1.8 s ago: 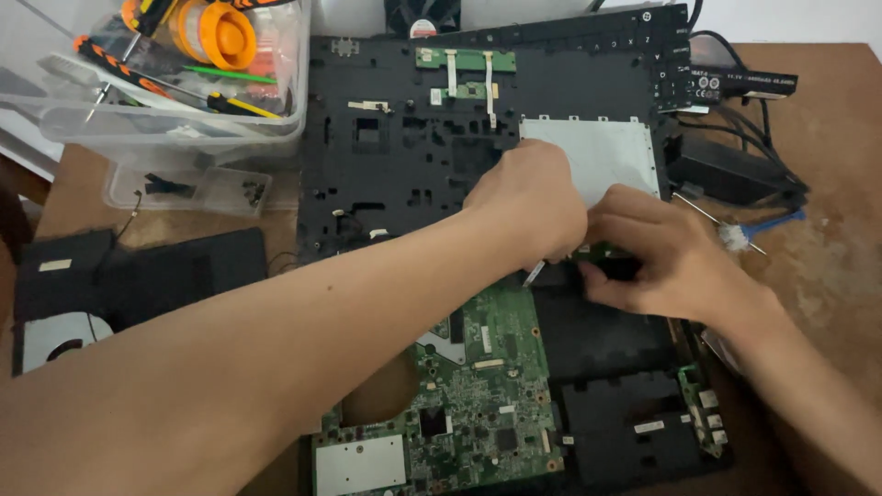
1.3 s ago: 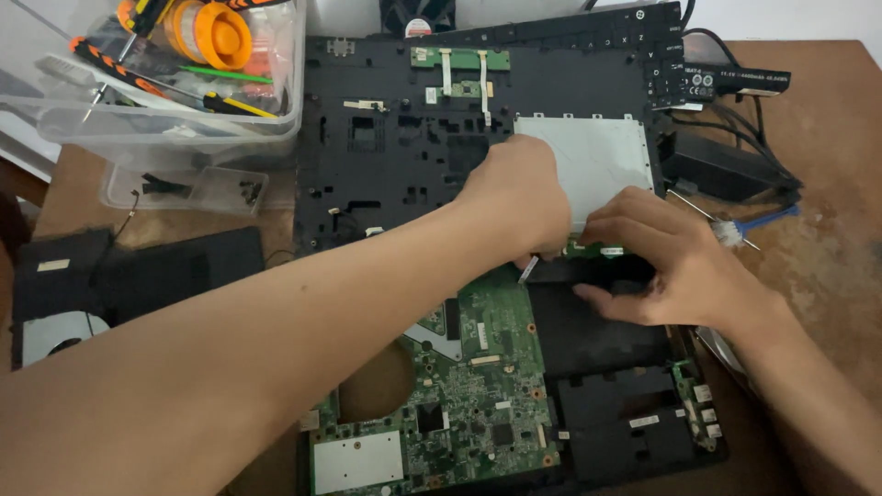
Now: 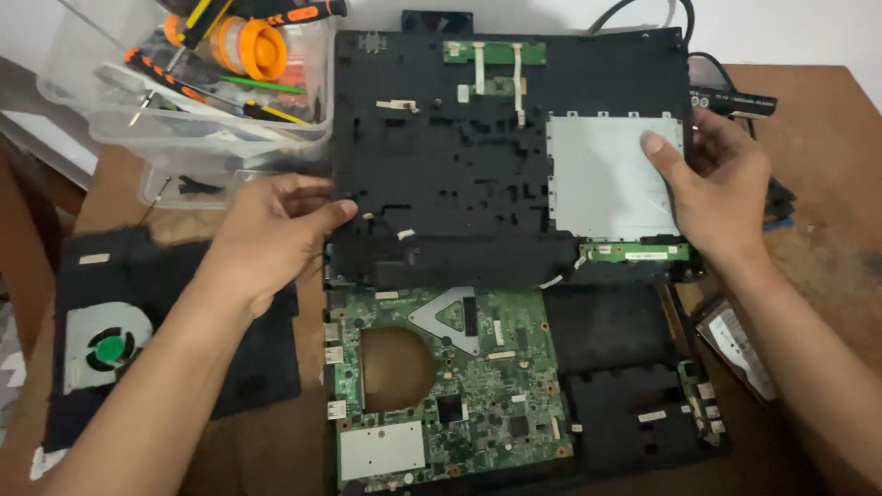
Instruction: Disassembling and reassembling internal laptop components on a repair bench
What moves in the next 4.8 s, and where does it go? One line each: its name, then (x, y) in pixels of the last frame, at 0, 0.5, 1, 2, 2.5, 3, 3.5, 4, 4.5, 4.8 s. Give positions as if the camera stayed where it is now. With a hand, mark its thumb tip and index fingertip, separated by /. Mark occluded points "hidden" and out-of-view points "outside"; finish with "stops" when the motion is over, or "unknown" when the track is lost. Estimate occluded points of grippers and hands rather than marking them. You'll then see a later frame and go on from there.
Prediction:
black laptop top case with metal plate: (510, 158) (525, 138) (507, 112) (502, 86) (504, 84) (498, 86) (494, 89) stops
left hand: (352, 205)/(342, 190) (347, 187)/(346, 169) (309, 167)/(298, 156) (291, 175)/(278, 166) (283, 173)/(268, 161) (293, 170)/(283, 152) (292, 173)/(275, 149) (288, 163)/(264, 124) (303, 156)/(266, 156) (302, 163)/(269, 145)
right hand: (653, 141)/(681, 114) (681, 119)/(691, 117) (695, 91)/(751, 32) (703, 100)/(809, 24) (729, 105)/(811, 70) (699, 99)/(820, 37) (695, 98)/(780, 27) (700, 87)/(774, 8) (718, 94)/(742, 53) (677, 107)/(708, 70)

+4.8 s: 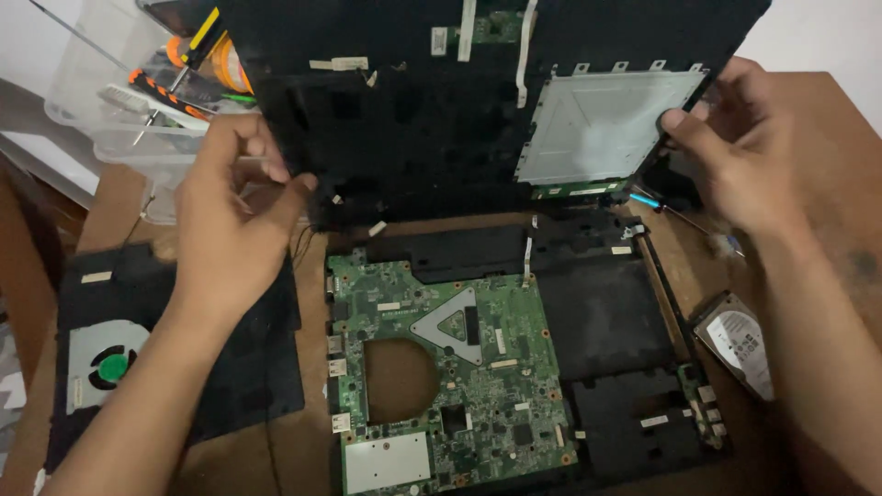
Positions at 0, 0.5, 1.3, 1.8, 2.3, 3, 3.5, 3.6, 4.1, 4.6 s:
left hand: (303, 179)/(271, 162) (299, 176)/(272, 164) (300, 194)/(273, 134) (311, 214)/(282, 176) (374, 302)/(364, 255) (371, 377)/(359, 300) (372, 372)/(356, 294) (375, 371)/(358, 295) (329, 347)/(339, 297) (316, 342)/(336, 323)
right hand: (666, 118)/(695, 82) (620, 206)/(654, 169) (603, 211)/(651, 172) (635, 220)/(659, 190) unknown

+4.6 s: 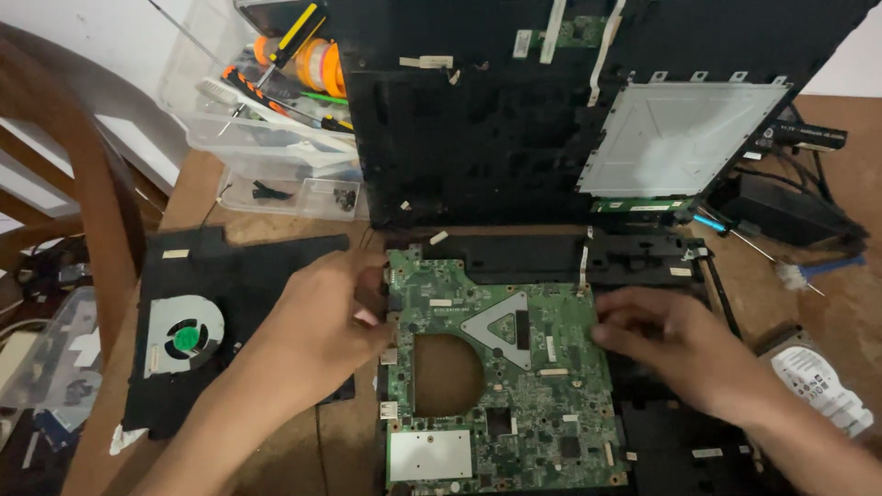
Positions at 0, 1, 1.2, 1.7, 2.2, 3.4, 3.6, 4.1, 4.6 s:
black cable with white connector: (438, 238) (414, 245) (416, 256) (418, 243) (399, 260) (421, 253) (419, 254) hidden hidden
left hand: (373, 329)/(393, 312) (387, 238)/(406, 236) (397, 243)/(406, 242) (389, 233)/(408, 231) (381, 244)/(397, 239) (396, 246)/(411, 251) (406, 259)/(405, 263) (403, 248)/(395, 268) (409, 270)/(409, 268)
right hand: (598, 335)/(588, 322) (603, 316)/(589, 296) (596, 315)/(590, 291) (588, 305)/(567, 310) (596, 301)/(575, 301) (590, 305)/(569, 309) stops

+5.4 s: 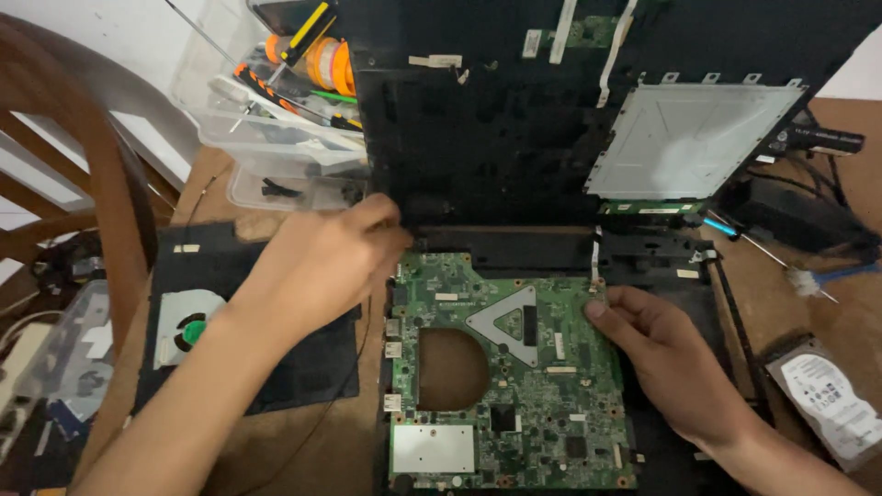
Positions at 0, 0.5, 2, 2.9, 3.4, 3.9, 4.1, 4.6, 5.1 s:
left hand: (377, 249)/(388, 255) (400, 256)/(392, 271) (386, 265)/(416, 258) (384, 249)/(406, 252) (370, 259)/(403, 252) (380, 254)/(406, 248) (380, 259)/(404, 246) (369, 249)/(405, 240) (378, 257)/(406, 242)
right hand: (594, 307)/(587, 325) (596, 311)/(573, 299) (593, 310)/(581, 309) (585, 314)/(599, 308) (594, 315)/(598, 297) (595, 314)/(598, 297) (597, 315)/(595, 292) (595, 311)/(596, 291) (594, 312)/(600, 301)

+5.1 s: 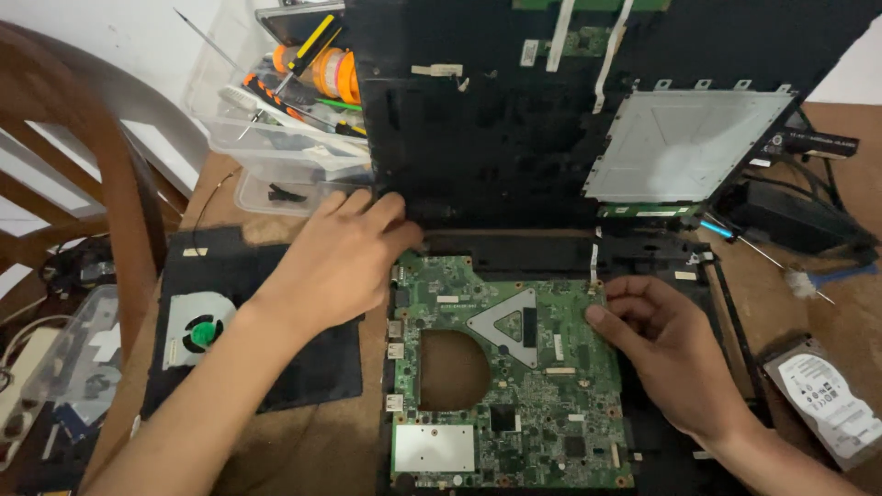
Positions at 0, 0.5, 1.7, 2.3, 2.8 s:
left hand: (381, 260)/(408, 246) (377, 252)/(416, 245) (405, 242)/(409, 241) (376, 259)/(413, 255) (455, 295)/(458, 265)

